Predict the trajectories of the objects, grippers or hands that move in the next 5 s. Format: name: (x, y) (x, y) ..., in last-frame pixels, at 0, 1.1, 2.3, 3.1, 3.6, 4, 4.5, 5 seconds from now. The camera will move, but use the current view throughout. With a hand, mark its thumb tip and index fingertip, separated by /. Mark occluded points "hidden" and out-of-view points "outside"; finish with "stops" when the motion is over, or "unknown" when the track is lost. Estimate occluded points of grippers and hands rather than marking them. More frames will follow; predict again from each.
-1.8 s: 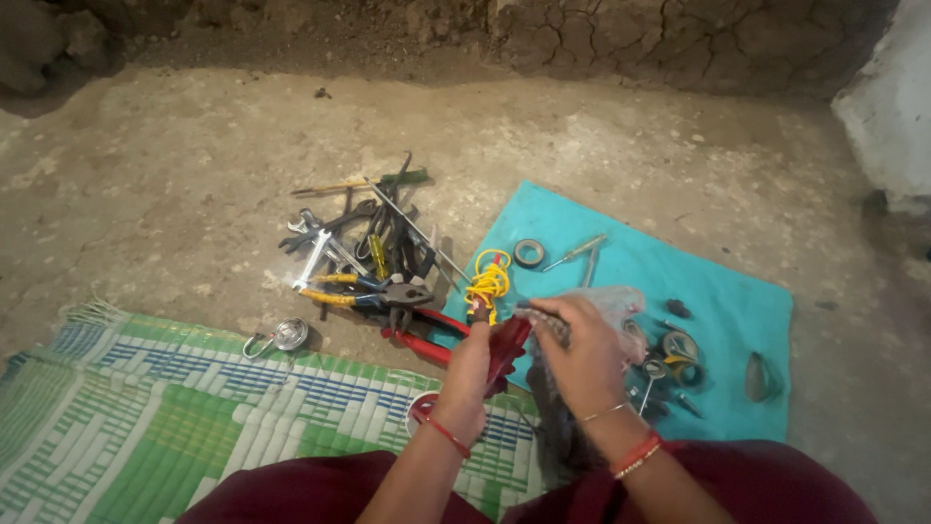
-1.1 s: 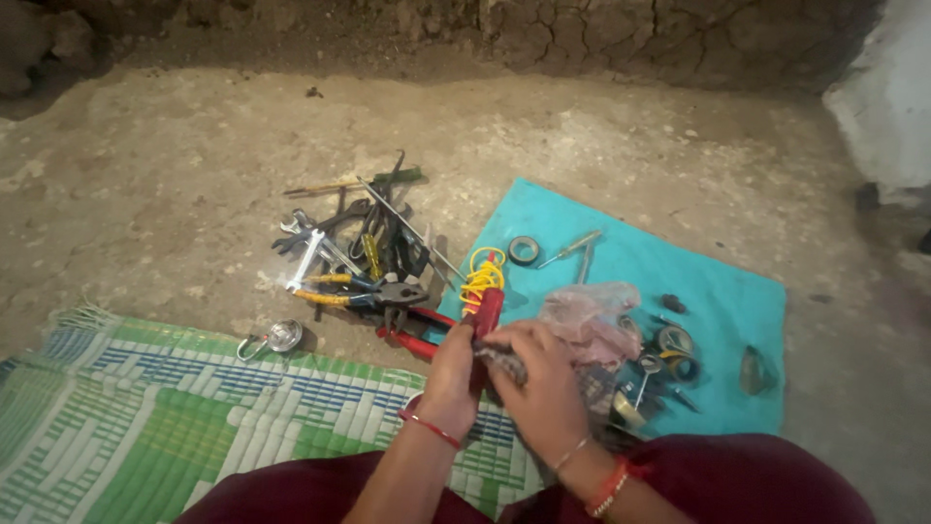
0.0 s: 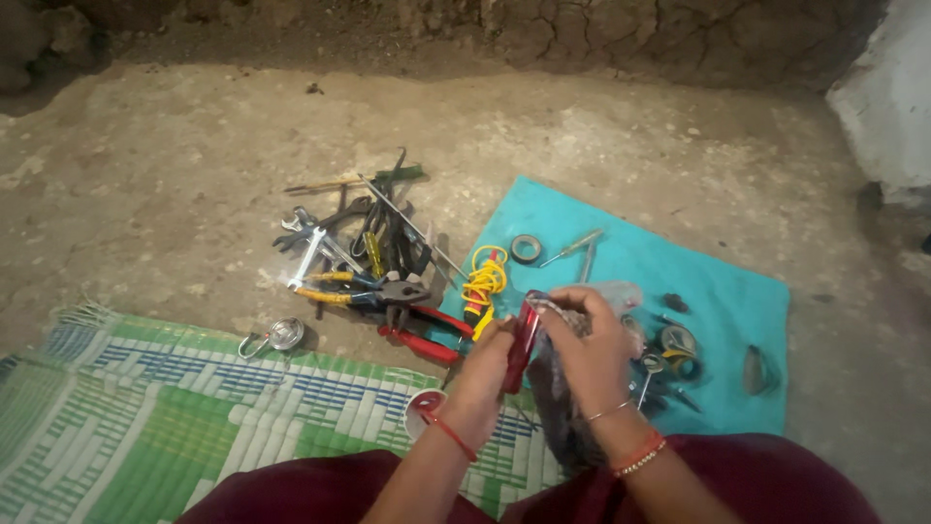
red translucent tool handle: (521, 346) (460, 333) (533, 317) (476, 316) (505, 329) (492, 316) (509, 338) (471, 326)
grey checked cloth: (556, 393) (588, 390) (561, 385) (594, 383) (541, 397) (535, 415) (541, 402) (526, 422)
left hand: (510, 329)/(525, 327) (440, 301)/(461, 302) (515, 317)/(524, 343) (459, 322)/(480, 329) (485, 313)/(506, 354) (475, 317)/(486, 309) (498, 328)/(513, 326) (459, 319)/(479, 318)
right hand: (541, 314)/(552, 302) (484, 378)/(484, 357) (551, 295)/(559, 284) (497, 357)/(498, 338) (522, 320)/(530, 315) (506, 366)/(503, 347) (529, 321)/(534, 310) (488, 367)/(490, 360)

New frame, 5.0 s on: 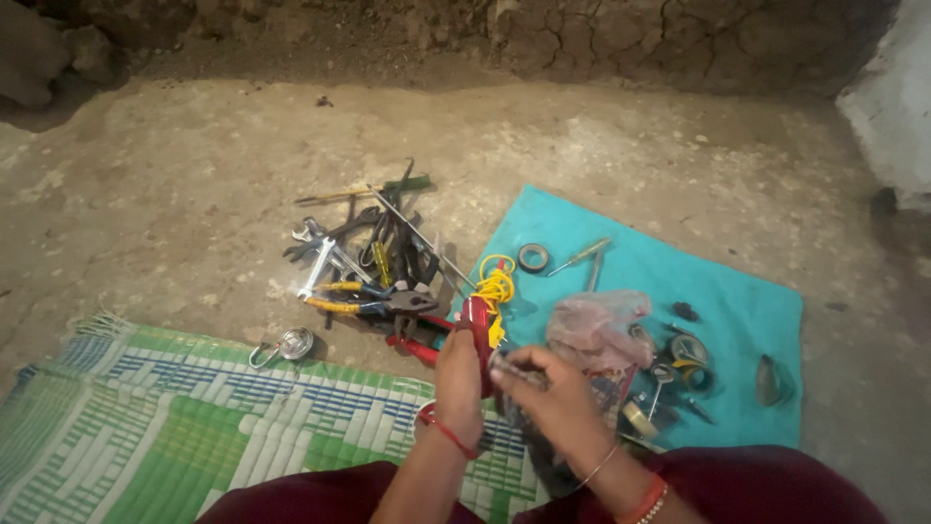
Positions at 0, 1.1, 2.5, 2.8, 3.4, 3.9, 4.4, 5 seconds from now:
red translucent tool handle: (479, 338) (488, 333) (505, 368) (468, 352) (504, 378) (457, 353) (532, 317) (533, 342)
grey checked cloth: (535, 437) (551, 424) (548, 395) (532, 424) (550, 430) (523, 429) (576, 396) (579, 411)
left hand: (466, 330)/(486, 329) (501, 341)/(499, 325) (496, 313)/(509, 305) (446, 310)/(472, 299) (483, 326)/(504, 320) (435, 327)/(445, 319) (509, 323)/(510, 317) (533, 369)/(544, 339)
right hand: (496, 380)/(498, 372) (520, 348)/(526, 330) (546, 315)/(530, 312) (496, 372)/(488, 359) (515, 352)/(513, 342) (484, 393)/(487, 366) (584, 307)/(578, 298) (559, 321)/(558, 310)

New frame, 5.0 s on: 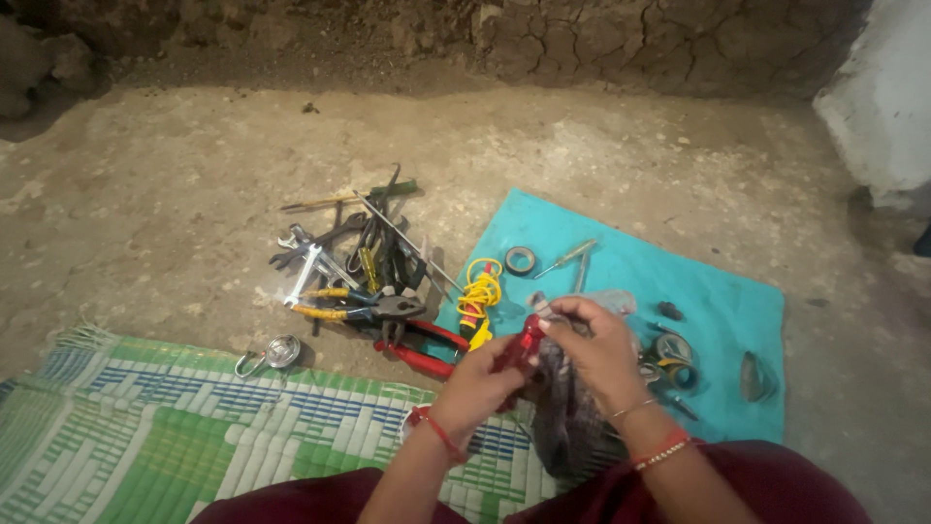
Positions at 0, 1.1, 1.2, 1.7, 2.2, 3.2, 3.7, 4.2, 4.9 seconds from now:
red translucent tool handle: (521, 346) (476, 362) (472, 335) (500, 354) (468, 324) (372, 290) (355, 268) stops
grey checked cloth: (567, 415) (516, 439) (587, 409) (530, 423) (584, 407) (561, 391) (629, 364) (593, 395) (588, 410)
left hand: (521, 373)/(532, 344) (443, 325)/(493, 331) (428, 312)/(477, 332) (485, 330)/(509, 359) (454, 336)/(476, 335) (376, 317)/(383, 299) (394, 315)/(407, 311) (407, 311)/(418, 306) (439, 322)/(451, 319)
right hand: (546, 326)/(546, 315) (502, 381)/(489, 356) (487, 398)/(477, 382) (523, 350)/(509, 323) (482, 400)/(466, 366) (580, 324)/(579, 289) (703, 267)/(711, 238) (603, 301)/(602, 281) (566, 342)/(570, 336)

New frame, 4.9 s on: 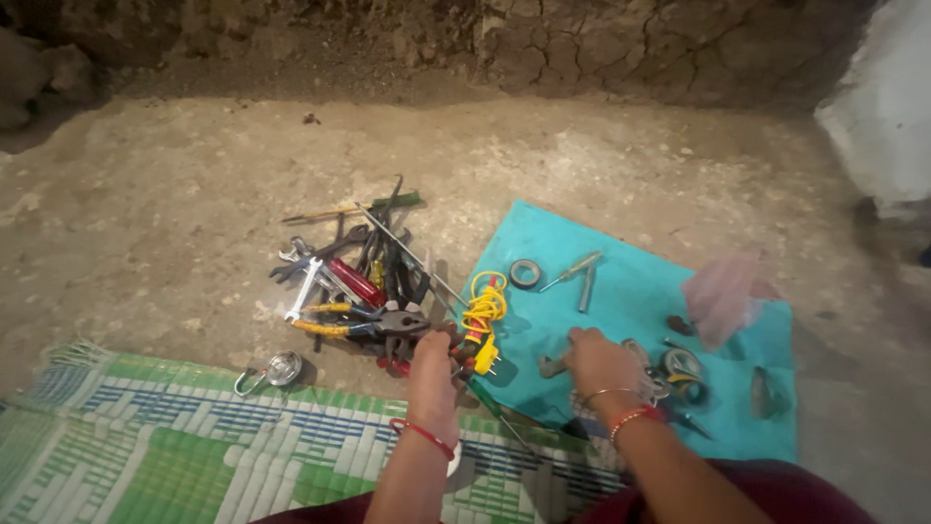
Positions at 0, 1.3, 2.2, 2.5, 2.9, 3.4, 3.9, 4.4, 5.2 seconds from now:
grey checked cloth: (596, 425) (537, 451) (527, 455) (529, 461) (536, 453) (530, 454) (531, 454) (593, 432) (547, 469)
flat metal latch piece: (557, 365) (485, 371) (484, 368) (482, 369) (496, 378) (494, 378) (495, 378) (473, 377) (488, 380)
left hand: (444, 336)/(456, 333) (469, 355)/(506, 345) (472, 359)/(498, 350) (467, 365)/(490, 358) (492, 369)/(515, 362) (493, 376)/(510, 363) (495, 376)/(514, 366) (462, 366)/(479, 350) (483, 355)/(509, 351)
right hand: (572, 355)/(576, 349) (505, 386)/(504, 362) (498, 388)/(497, 369) (497, 395)/(500, 376) (518, 361)/(516, 343) (510, 368)/(515, 352) (510, 370)/(511, 361) (491, 418)/(488, 402) (511, 389)/(508, 372)

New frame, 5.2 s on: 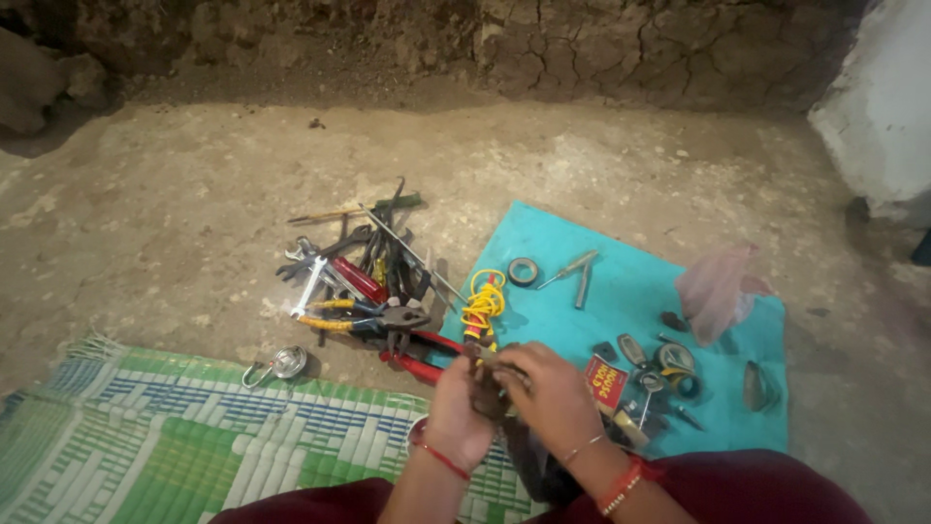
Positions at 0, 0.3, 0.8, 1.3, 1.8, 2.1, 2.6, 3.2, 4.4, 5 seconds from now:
flat metal latch piece: (479, 370) (472, 372) (466, 362) (459, 368) (487, 358) (487, 354) (496, 354) (487, 355) (485, 363) (498, 350)
left hand: (475, 346)/(501, 343) (466, 356)/(489, 344) (452, 340)/(471, 325) (442, 336)/(459, 322) (449, 341)/(493, 329) (425, 340)/(488, 327) (428, 344)/(495, 338) (439, 345)/(502, 341) (443, 349)/(485, 337) (496, 353)/(502, 344)
right hand: (500, 377)/(497, 361) (486, 395)/(487, 380) (492, 377)/(498, 375) (491, 388)/(488, 373) (495, 375)/(491, 359) (486, 392)/(480, 378) (493, 385)/(485, 371) (503, 373)/(497, 357) (501, 411)/(489, 398) (515, 353)/(520, 338)

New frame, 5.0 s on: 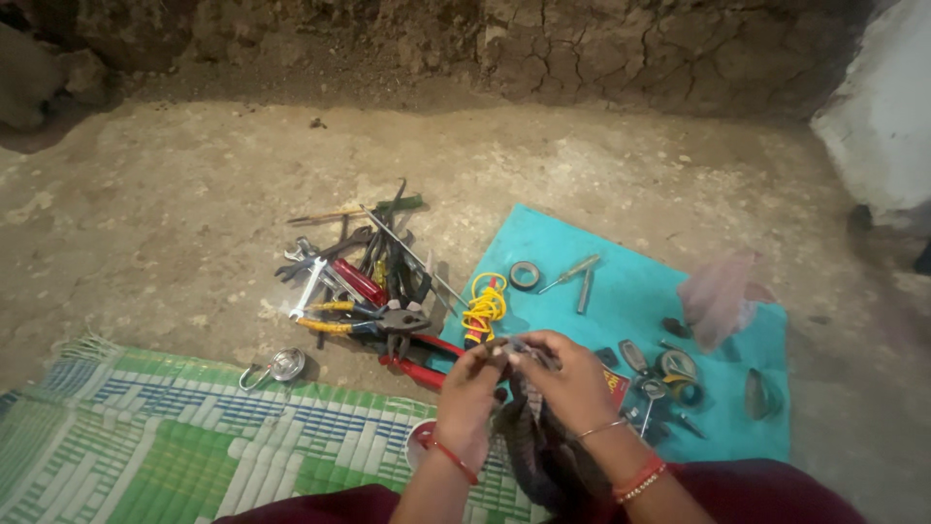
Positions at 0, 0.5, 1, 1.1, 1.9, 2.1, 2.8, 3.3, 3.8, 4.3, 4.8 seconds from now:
grey checked cloth: (541, 444) (539, 429) (534, 435) (536, 434) (528, 431) (542, 430) (614, 412) (624, 412) (575, 416) (564, 403) (510, 456)
flat metal latch piece: (499, 354) (498, 354) (502, 357) (504, 355) (473, 359) (433, 340) (421, 274) (440, 273) (401, 269) stops
small tester screwdriver: (572, 272) (572, 272) (572, 272) (572, 272) (572, 272) (572, 272) (572, 272) (618, 267) (465, 306) (480, 353) (467, 381)
left hand: (497, 357)/(503, 348) (486, 353)/(498, 364) (491, 366)/(502, 355) (490, 366)/(496, 357) (461, 353)/(473, 342) (427, 330)/(454, 322) (385, 280)/(410, 264) (411, 287)/(433, 270) (511, 330)/(508, 285) (485, 361)/(481, 358) (470, 355)/(496, 371)
right hand: (517, 357)/(522, 341) (538, 336)/(523, 338) (517, 356)/(515, 356) (525, 347)/(521, 346) (519, 355)/(517, 343) (544, 339)/(544, 328) (577, 292)/(580, 281) (616, 285)/(634, 275) (559, 340)/(554, 326) (579, 324)/(569, 320) (498, 402)/(485, 371)

